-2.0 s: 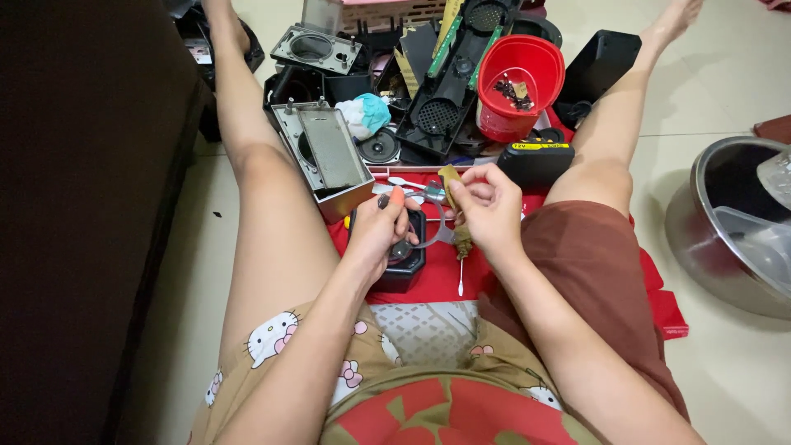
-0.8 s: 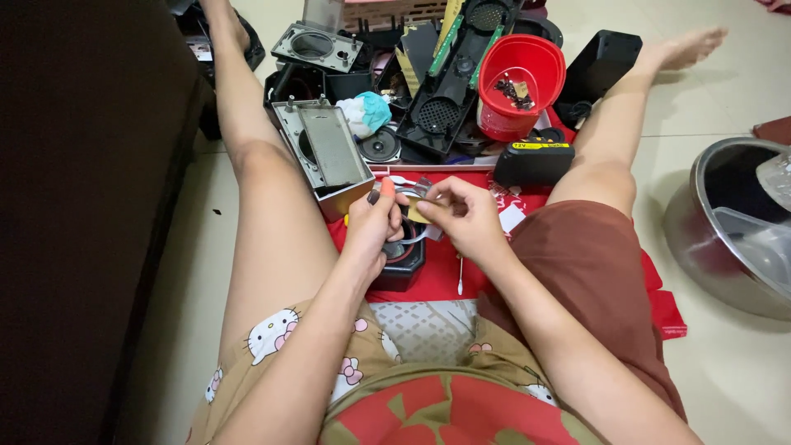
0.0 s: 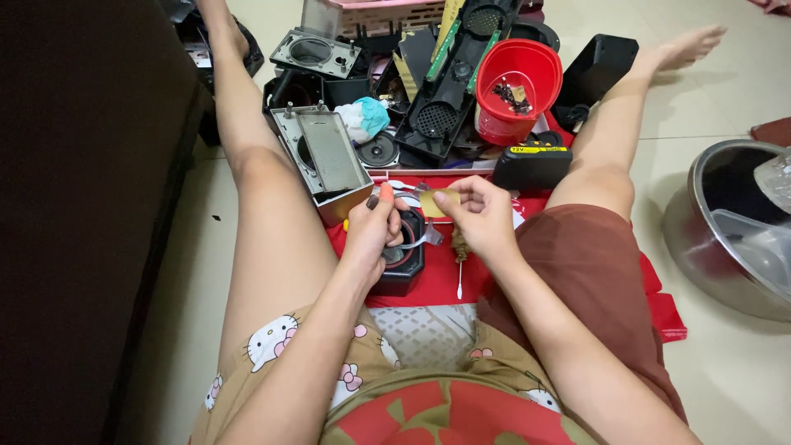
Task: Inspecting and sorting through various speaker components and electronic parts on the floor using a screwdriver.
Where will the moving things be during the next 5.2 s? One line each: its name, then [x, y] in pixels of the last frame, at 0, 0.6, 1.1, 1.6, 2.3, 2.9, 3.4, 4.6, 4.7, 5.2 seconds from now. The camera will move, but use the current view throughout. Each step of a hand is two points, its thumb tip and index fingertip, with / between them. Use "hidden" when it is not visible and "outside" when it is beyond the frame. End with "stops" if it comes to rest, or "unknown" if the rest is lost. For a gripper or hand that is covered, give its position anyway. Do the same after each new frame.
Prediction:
small yellow sandpaper piece: [436, 204] [435, 202] [433, 203] [427, 207] [421, 215] [417, 214] [418, 212] [419, 213] [419, 213] [425, 205]
right hand: [435, 195]/[446, 187] [442, 189]/[453, 181] [437, 190]/[450, 183] [433, 194]/[444, 187] [425, 203]/[436, 195] [421, 207]/[432, 201] [421, 206]/[430, 200] [423, 206]/[431, 199] [424, 207]/[431, 200] [430, 196]/[438, 191]

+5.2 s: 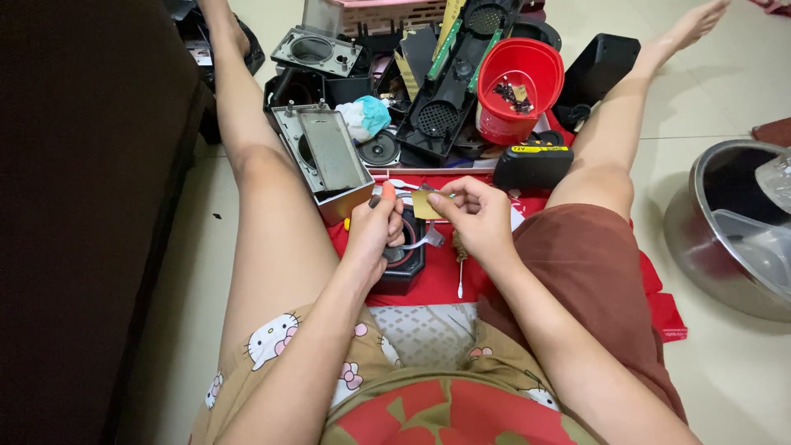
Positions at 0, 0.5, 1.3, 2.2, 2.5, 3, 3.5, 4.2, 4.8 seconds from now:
left hand: [384, 180]/[400, 211] [384, 179]/[400, 210] [384, 180]/[401, 210] [426, 187]/[421, 196] [410, 177]/[413, 187] [413, 181]/[414, 186] [410, 194]/[412, 194] [407, 201]/[409, 202] [403, 199]/[406, 199]
right hand: [431, 196]/[439, 191] [429, 201]/[437, 196] [421, 216]/[429, 207] [425, 192]/[431, 181] [412, 174]/[418, 172] [587, 155]/[594, 157] [598, 191]/[641, 142] [630, 140]/[660, 125] [629, 144]/[709, 106]

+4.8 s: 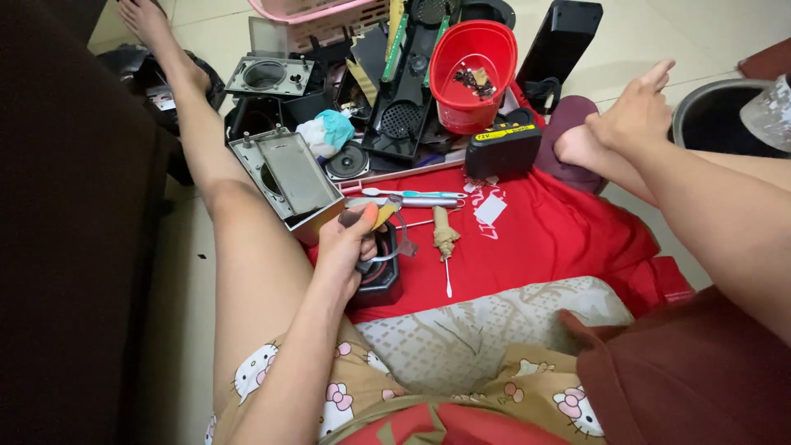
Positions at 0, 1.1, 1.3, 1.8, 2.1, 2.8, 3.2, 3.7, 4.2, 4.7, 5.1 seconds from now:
right hand: [600, 113]/[673, 61] [614, 124]/[660, 91] [619, 115]/[666, 80] [624, 118]/[664, 83] [618, 118]/[670, 79] [608, 124]/[632, 112] [605, 121]/[638, 106] [587, 128]/[624, 109] [577, 125]/[635, 92] [576, 127]/[638, 91] [565, 133]/[620, 106]

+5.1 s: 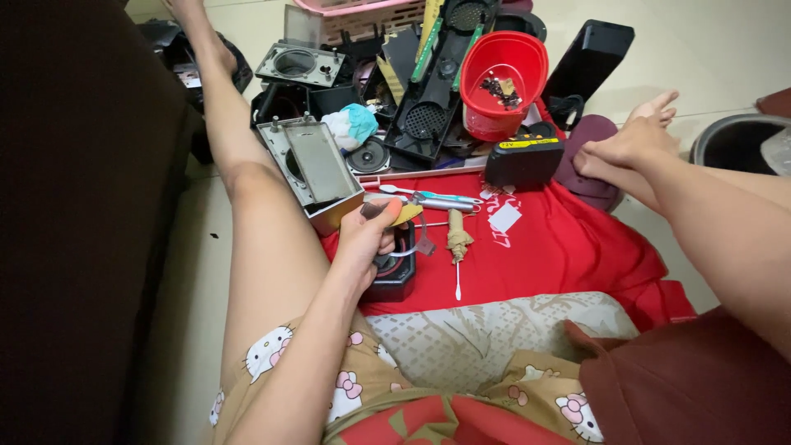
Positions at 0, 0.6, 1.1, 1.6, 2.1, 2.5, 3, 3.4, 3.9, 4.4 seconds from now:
small yellow sandpaper piece: [407, 214] [413, 212] [411, 210] [410, 208] [407, 214] [411, 218] [417, 221] [412, 229] [410, 231] [423, 204]
left hand: [394, 205]/[398, 204] [401, 208]/[403, 204] [402, 200]/[405, 198] [402, 199]/[403, 198] [405, 202]/[406, 202] [409, 204]/[405, 202] [413, 214]/[408, 203] [410, 217]/[406, 205] [412, 208]/[411, 205] [400, 193]/[408, 203]
right hand: [587, 145]/[644, 122] [607, 141]/[648, 126] [573, 98]/[600, 96] [459, 124]/[474, 124] [409, 213]/[413, 209] [418, 215]/[423, 226] [430, 213]/[429, 221] [426, 224]/[426, 217] [416, 230]/[429, 219] [434, 207]/[439, 205]

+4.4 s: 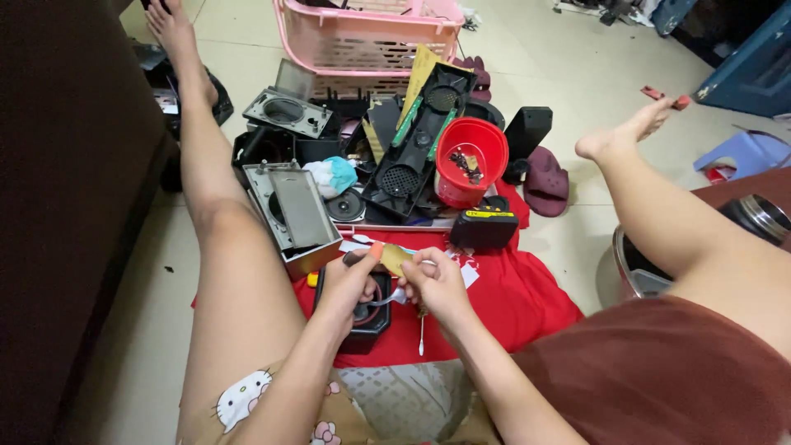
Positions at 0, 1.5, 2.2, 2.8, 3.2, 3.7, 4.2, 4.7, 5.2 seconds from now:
grey metal ring bracket with tabs: [379, 282] [371, 283] [370, 284] [376, 289] [373, 289] [370, 284] [372, 287] [383, 315] [376, 307]
small yellow sandpaper piece: [395, 260] [403, 267] [388, 273] [395, 279] [392, 273] [390, 257] [391, 257] [385, 264] [369, 278]
left hand: [376, 247]/[381, 257] [355, 241]/[369, 278] [353, 243]/[362, 269] [366, 245]/[382, 265] [365, 242]/[374, 267] [357, 239]/[366, 262] [364, 239]/[369, 266] [391, 260]/[391, 290] [352, 235]/[391, 274]
right hand: [405, 264]/[410, 262] [399, 264]/[409, 259] [373, 277]/[383, 271] [388, 282]/[390, 284] [386, 270]/[395, 285] [393, 255]/[388, 255] [392, 248]/[390, 253] [389, 257]/[380, 259] [373, 271]/[369, 275]

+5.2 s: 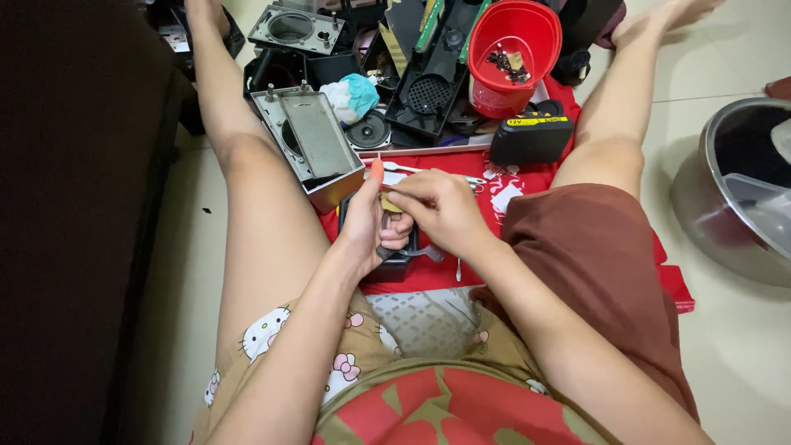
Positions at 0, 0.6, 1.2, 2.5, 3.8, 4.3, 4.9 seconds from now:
grey metal ring bracket with tabs: [403, 234] [402, 216] [372, 213] [376, 188] [389, 214] [377, 208] [340, 189]
small yellow sandpaper piece: [391, 201] [411, 183] [356, 224] [360, 220] [425, 184] [401, 188] [369, 222]
left hand: [369, 156]/[417, 197] [339, 157]/[399, 186] [335, 155]/[405, 171] [332, 161]/[405, 160] [406, 182]/[413, 176] [351, 171]/[379, 165] [289, 157]/[340, 150]
right hand: [394, 193]/[390, 198] [411, 177]/[410, 184] [354, 222]/[356, 217] [359, 209]/[375, 227] [409, 175]/[421, 182] [400, 194]/[407, 185] [368, 224]/[374, 220]

